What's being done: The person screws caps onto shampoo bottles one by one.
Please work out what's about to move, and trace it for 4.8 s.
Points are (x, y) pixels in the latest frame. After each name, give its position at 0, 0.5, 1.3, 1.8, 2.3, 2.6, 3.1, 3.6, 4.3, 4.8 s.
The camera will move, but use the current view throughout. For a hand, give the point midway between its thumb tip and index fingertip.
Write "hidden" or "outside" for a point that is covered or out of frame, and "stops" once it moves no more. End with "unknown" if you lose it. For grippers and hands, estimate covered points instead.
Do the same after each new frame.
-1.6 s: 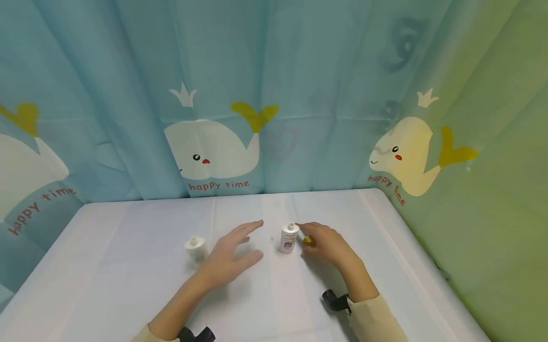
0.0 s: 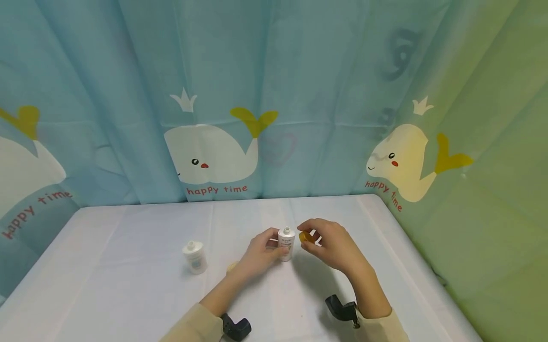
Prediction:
white shampoo bottle with purple label: (286, 244) (277, 248) (274, 251) (273, 252) (273, 250) (271, 249) (273, 249) stops
gold bottle cap: (306, 237) (295, 232) (286, 234) (288, 237) (285, 235) (284, 233) (285, 235) stops
left hand: (288, 243) (280, 245) (279, 249) (278, 249) (278, 248) (276, 246) (277, 247) (278, 248) (277, 247) (281, 250)
right hand: (300, 239) (293, 235) (288, 238) stops

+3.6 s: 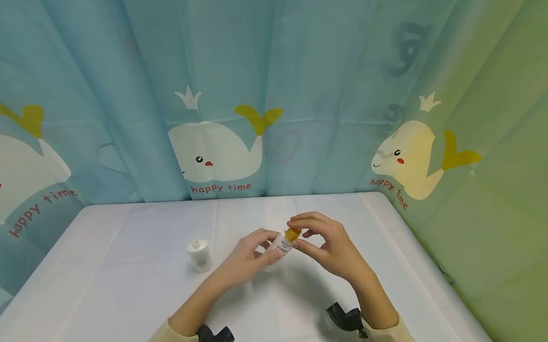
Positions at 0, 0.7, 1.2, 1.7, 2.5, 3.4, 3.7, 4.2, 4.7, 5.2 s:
white shampoo bottle with purple label: (279, 248) (278, 248) (282, 249) (279, 249) (281, 256) (280, 248) (277, 240) (288, 234) (299, 234) (300, 236)
gold bottle cap: (293, 234) (292, 234) (295, 235) (291, 232) (296, 242) (296, 235) (289, 226) (291, 219) (302, 220) (303, 222)
left hand: (283, 246) (283, 245) (287, 249) (284, 246) (288, 258) (283, 249) (282, 241) (291, 229) (301, 227) (300, 228)
right hand: (290, 236) (292, 236) (291, 236) (292, 238) (292, 248) (289, 238) (290, 229) (292, 232) (303, 230) (304, 229)

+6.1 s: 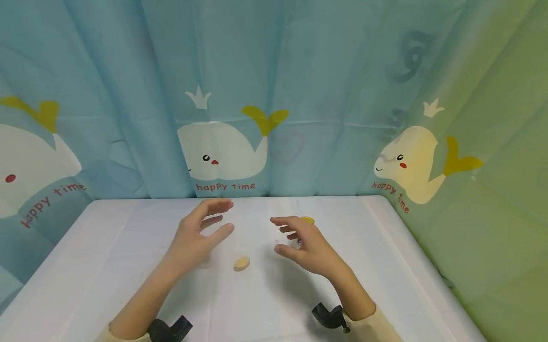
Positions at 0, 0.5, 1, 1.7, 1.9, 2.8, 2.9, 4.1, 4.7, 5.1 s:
white shampoo bottle with green label: (205, 252) (205, 252) (204, 251) (211, 252) (217, 252) (247, 236) (251, 236) (252, 242) stops
gold bottle cap: (241, 263) (241, 263) (241, 265) (242, 267) (245, 260) (277, 224) (280, 220) (268, 229) stops
left hand: (231, 215) (198, 233) (205, 250) (214, 251) (218, 249) (250, 235) (254, 234) (257, 239) stops
right hand: (273, 235) (241, 260) (238, 271) (239, 274) (241, 264) (276, 225) (280, 222) (269, 233) stops

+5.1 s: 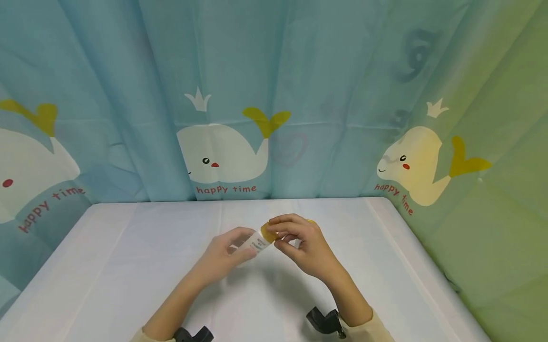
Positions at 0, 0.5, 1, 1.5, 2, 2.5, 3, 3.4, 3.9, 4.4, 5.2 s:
white shampoo bottle with green label: (253, 245) (255, 249) (253, 246) (253, 259) (254, 261) (254, 261) (255, 254) (257, 254) (255, 252) (255, 250) (247, 242)
gold bottle cap: (269, 233) (272, 237) (269, 232) (271, 243) (271, 245) (272, 243) (273, 241) (274, 241) (273, 241) (273, 239) (249, 228)
left hand: (258, 243) (260, 246) (258, 243) (260, 251) (261, 257) (262, 257) (262, 256) (263, 256) (260, 256) (260, 253) (251, 237)
right hand: (271, 237) (269, 239) (270, 237) (268, 244) (267, 247) (267, 247) (267, 243) (268, 243) (265, 244) (265, 242) (257, 242)

